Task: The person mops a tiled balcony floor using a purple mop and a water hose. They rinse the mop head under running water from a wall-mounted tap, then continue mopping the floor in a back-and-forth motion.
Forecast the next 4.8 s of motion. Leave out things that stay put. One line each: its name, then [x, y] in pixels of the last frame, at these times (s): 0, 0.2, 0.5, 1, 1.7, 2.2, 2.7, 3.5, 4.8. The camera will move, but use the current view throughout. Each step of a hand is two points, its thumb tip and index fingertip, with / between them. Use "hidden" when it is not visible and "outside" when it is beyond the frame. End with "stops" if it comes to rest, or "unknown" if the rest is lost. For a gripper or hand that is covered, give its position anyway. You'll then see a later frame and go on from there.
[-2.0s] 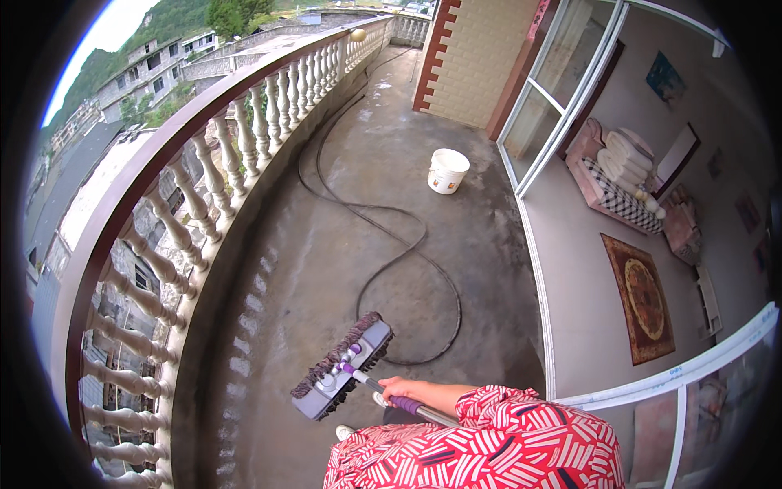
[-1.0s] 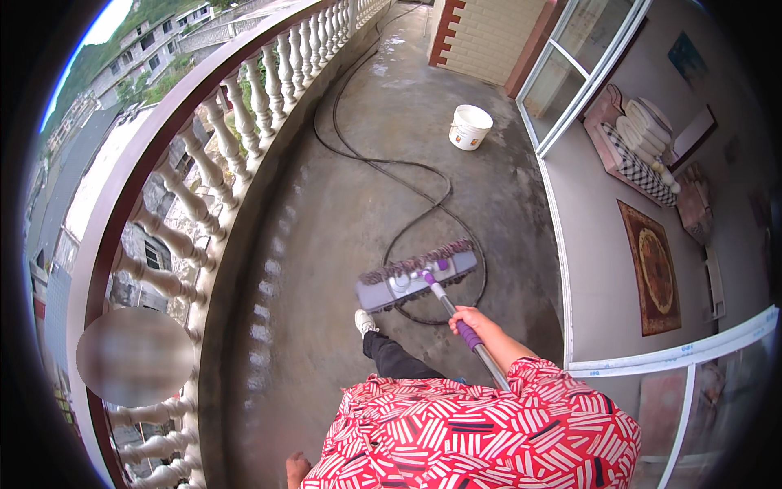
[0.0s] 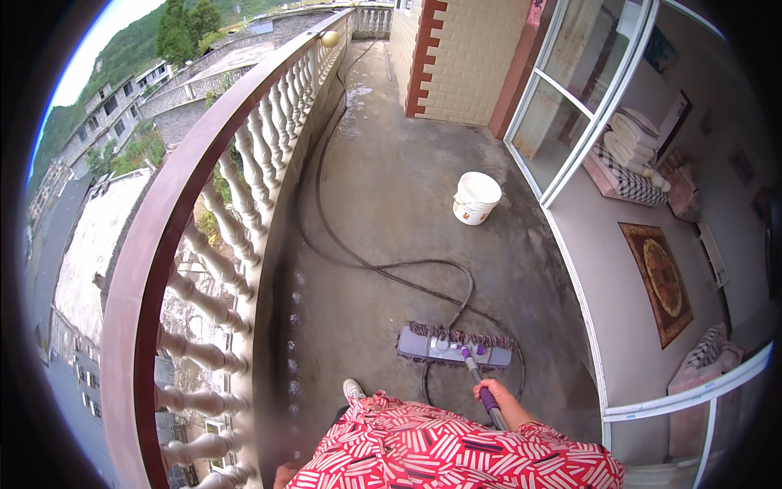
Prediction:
purple flat mop: [468, 356] [459, 343] [445, 307] [398, 199] [365, 187] [355, 151] [359, 117] [364, 88] [374, 80]
left hand: [298, 469]/[298, 462] [257, 424]/[257, 417] [254, 365]/[255, 355] [250, 288]/[253, 286] [376, 231]/[376, 240] [361, 191]/[360, 193] [362, 148]/[358, 148] [366, 106]/[363, 108] [401, 82]/[399, 85]
right hand: [479, 384]/[477, 388] [472, 372]/[467, 378] [454, 337]/[452, 340] [404, 224]/[403, 226] [363, 232]/[366, 238] [349, 187]/[354, 188] [355, 138]/[357, 139] [359, 99]/[361, 98] [400, 69]/[402, 72]

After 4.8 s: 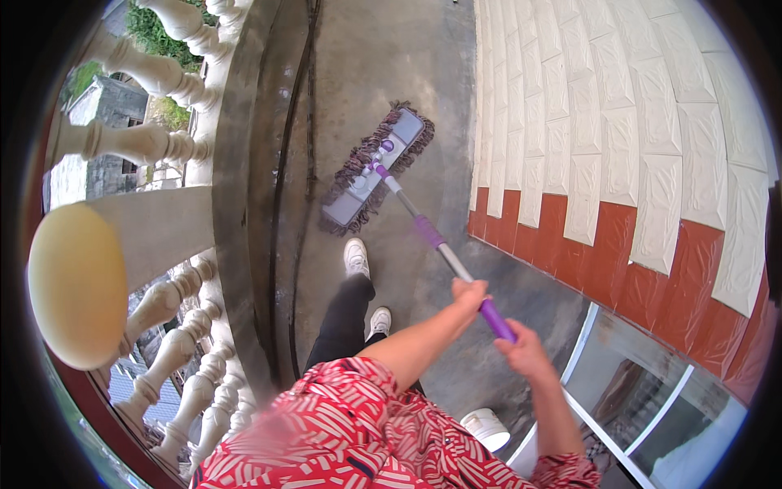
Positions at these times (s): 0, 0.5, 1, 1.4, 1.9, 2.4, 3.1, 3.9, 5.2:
purple flat mop: [386, 176] [415, 148] [390, 82] [384, 94] [402, 119] [379, 158] [325, 22] outside outside
black water hose: [279, 196] [279, 196] [279, 196] [279, 196] [281, 150] [281, 154] [269, 146] [282, 79] outside
left hand: [482, 283]/[472, 285] [490, 268]/[480, 266] [427, 194]/[415, 200] [323, 169]/[300, 160] [307, 162]/[283, 142] [292, 159]/[278, 140] [268, 165]/[257, 155] [254, 145]/[230, 158] outside
right hand: [494, 345]/[496, 329] [498, 332]/[501, 302] [426, 254]/[433, 230] [464, 265]/[469, 258] [445, 299]/[453, 297] [481, 330]/[487, 326] [336, 149]/[338, 149] outside outside

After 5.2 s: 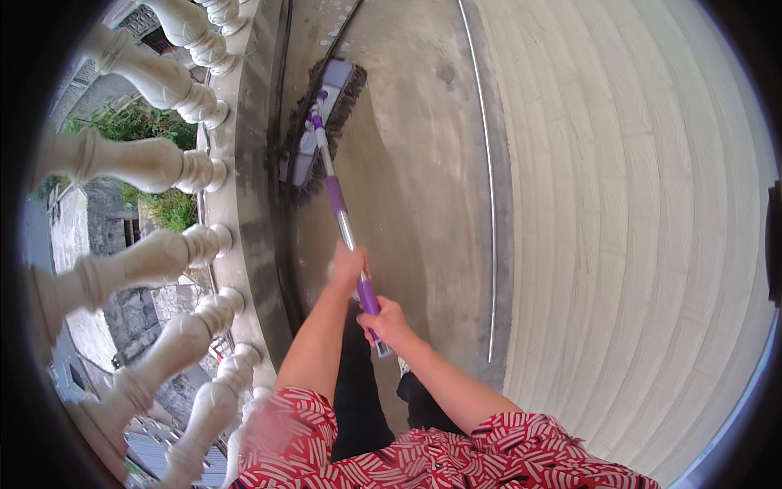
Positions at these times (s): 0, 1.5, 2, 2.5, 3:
purple flat mop: [320, 131] outside outside outside outside
left hand: [364, 251]/[354, 243] outside outside outside outside
right hand: [359, 317]/[362, 309] outside outside outside outside

